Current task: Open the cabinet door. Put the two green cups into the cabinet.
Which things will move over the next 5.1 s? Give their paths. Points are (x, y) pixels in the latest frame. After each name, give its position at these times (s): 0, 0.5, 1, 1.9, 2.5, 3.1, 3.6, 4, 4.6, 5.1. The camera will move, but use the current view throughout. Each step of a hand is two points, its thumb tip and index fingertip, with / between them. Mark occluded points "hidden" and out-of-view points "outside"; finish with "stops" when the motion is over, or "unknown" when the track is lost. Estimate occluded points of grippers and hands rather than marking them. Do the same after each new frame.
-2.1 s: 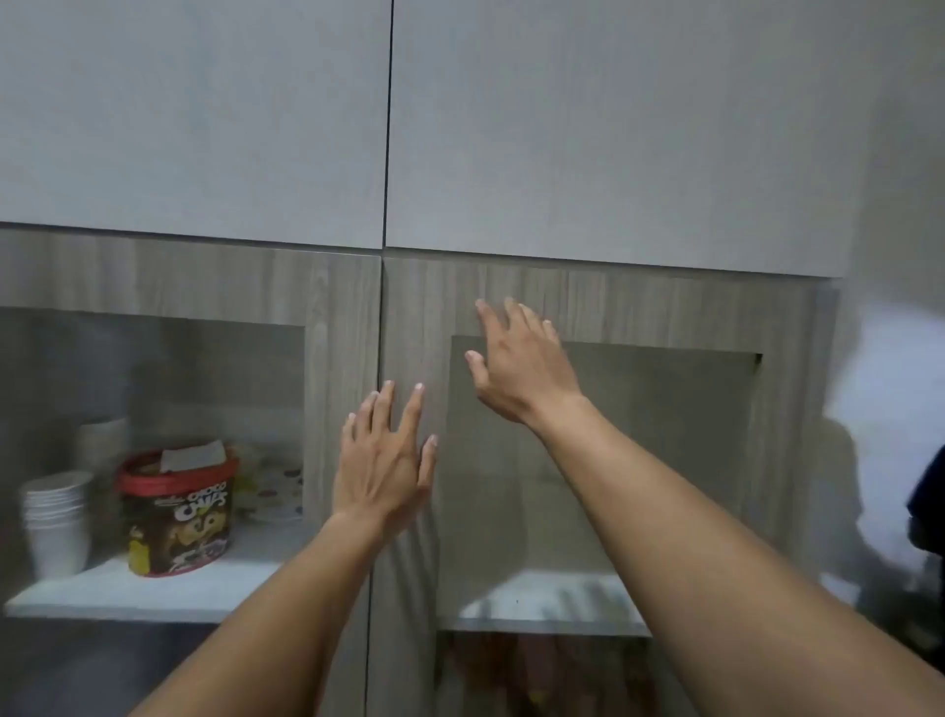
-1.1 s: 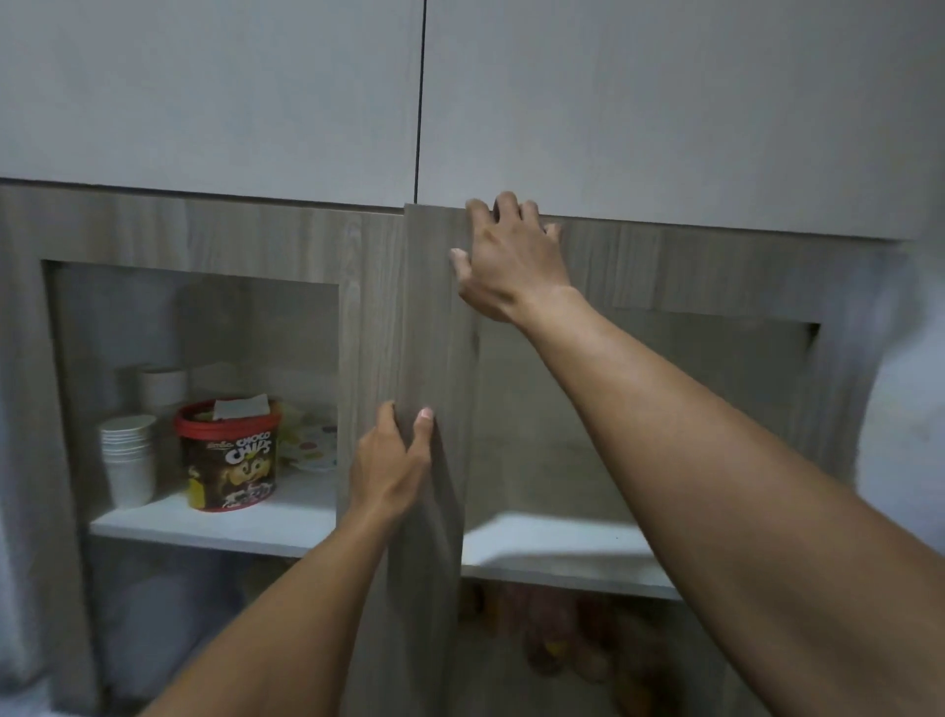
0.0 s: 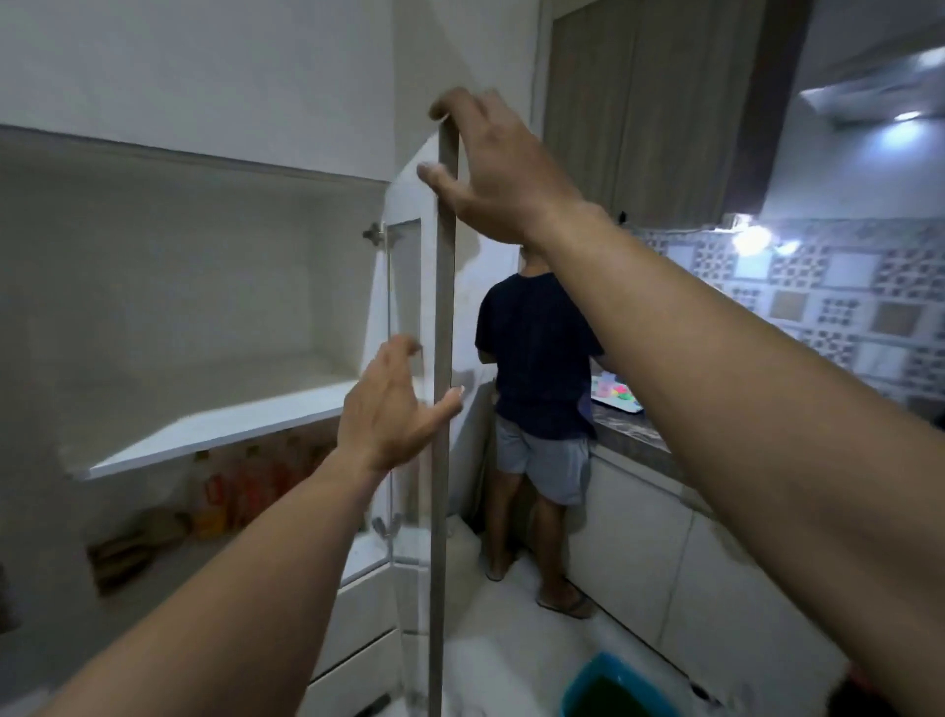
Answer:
wood-framed glass cabinet door: (421, 458) (515, 420) (533, 390) (418, 368) stops
left hand: (463, 389)/(427, 350) (631, 366)/(572, 298) (667, 349)/(607, 294) (496, 320)/(468, 279) (30, 403)/outside outside unknown
right hand: (422, 169)/(439, 123) (640, 216)/(647, 151) (672, 229)/(678, 175) (545, 254)/(539, 204) (134, 335)/(128, 282) outside outside outside outside outside

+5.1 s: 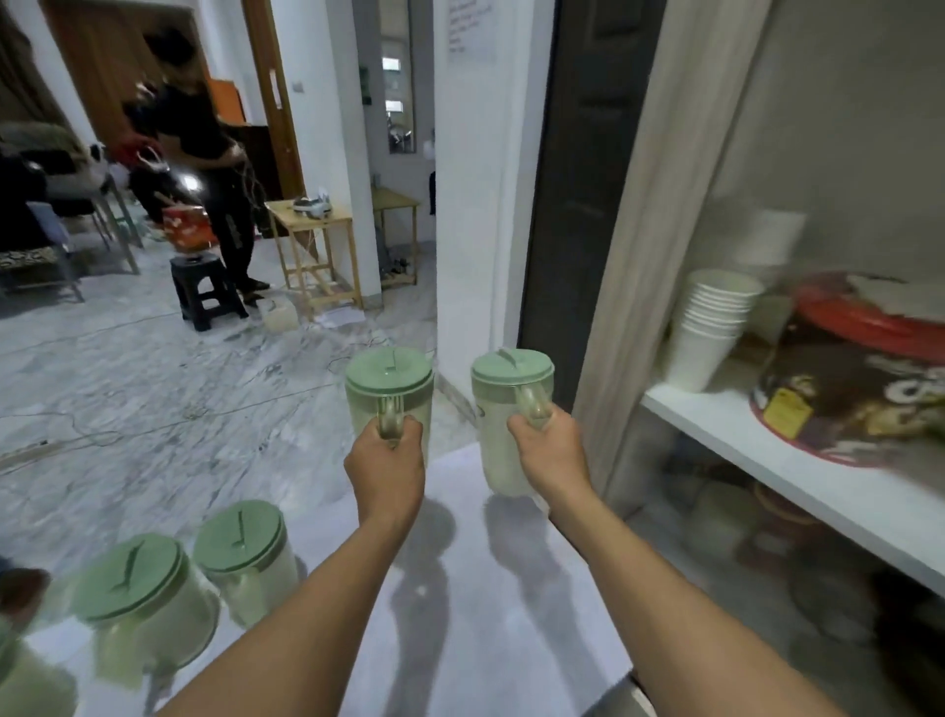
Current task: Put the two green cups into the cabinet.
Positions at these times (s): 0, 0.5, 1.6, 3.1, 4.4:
small green lidded pitcher: (512, 418) (824, 523) hidden hidden hidden
small green lidded pitcher: (390, 409) (534, 402) hidden hidden hidden
left hand: (408, 421)/(404, 451) (542, 454)/(544, 505) unknown
right hand: (516, 421)/(518, 430) (900, 554)/(877, 554) unknown

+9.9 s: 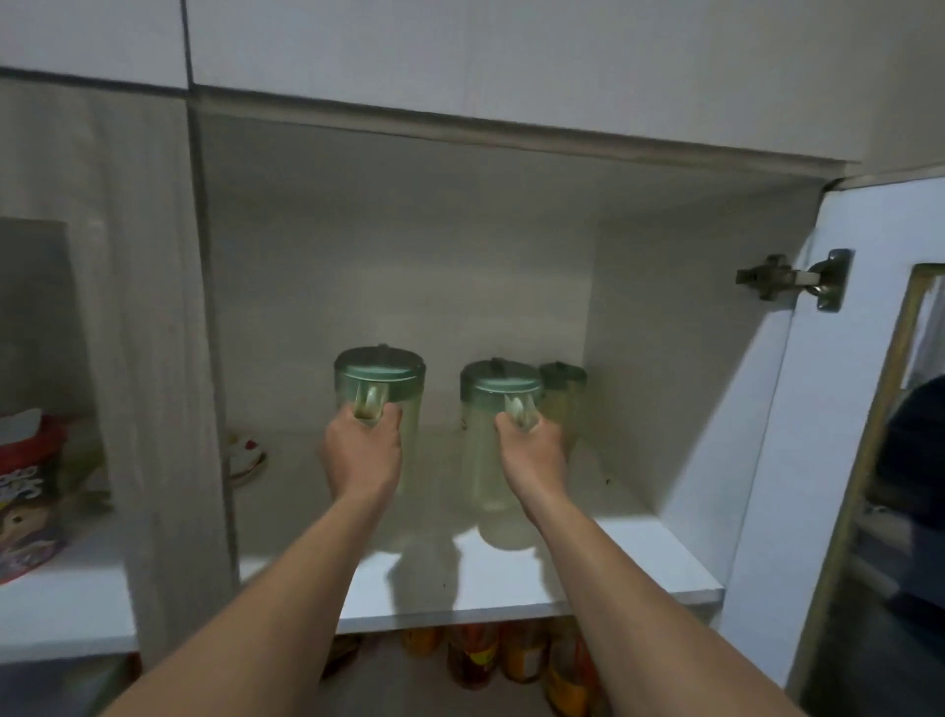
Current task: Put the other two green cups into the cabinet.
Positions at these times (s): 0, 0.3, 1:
small green lidded pitcher: (501, 433) (479, 416) (454, 403)
small green lidded pitcher: (380, 418) (396, 400) (402, 402)
left hand: (386, 401)/(386, 419) (399, 385)/(396, 399) (410, 391)/(405, 401)
right hand: (503, 419)/(502, 433) (477, 405)/(481, 419) (450, 397)/(456, 407)

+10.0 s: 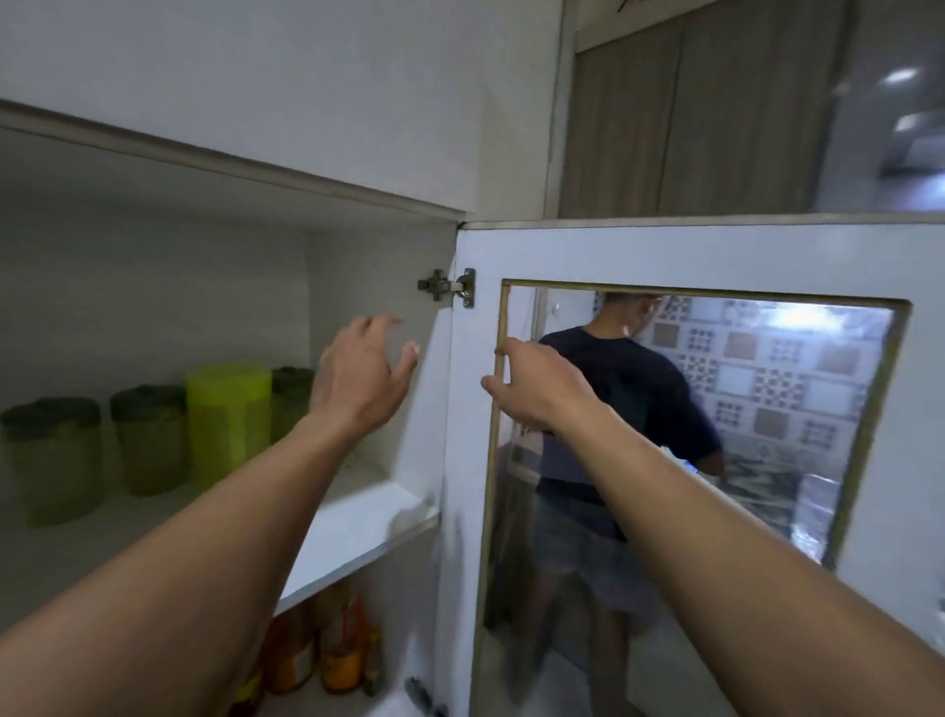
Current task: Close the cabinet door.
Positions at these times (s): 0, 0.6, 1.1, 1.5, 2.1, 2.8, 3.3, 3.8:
wood-framed glass cabinet door: (672, 547) (672, 547) (693, 478) (728, 548) outside (334, 644) (290, 544) (270, 498)
left hand: (414, 341)/(400, 318) (761, 249)/(734, 221) (859, 235)/(831, 205) (943, 213)/(899, 185) outside/(921, 32) outside outside (33, 274)/outside
right hand: (487, 372)/(501, 344) (938, 231)/outside outside outside outside (13, 217)/(121, 110) (184, 285)/(210, 195) (181, 289)/(202, 199)

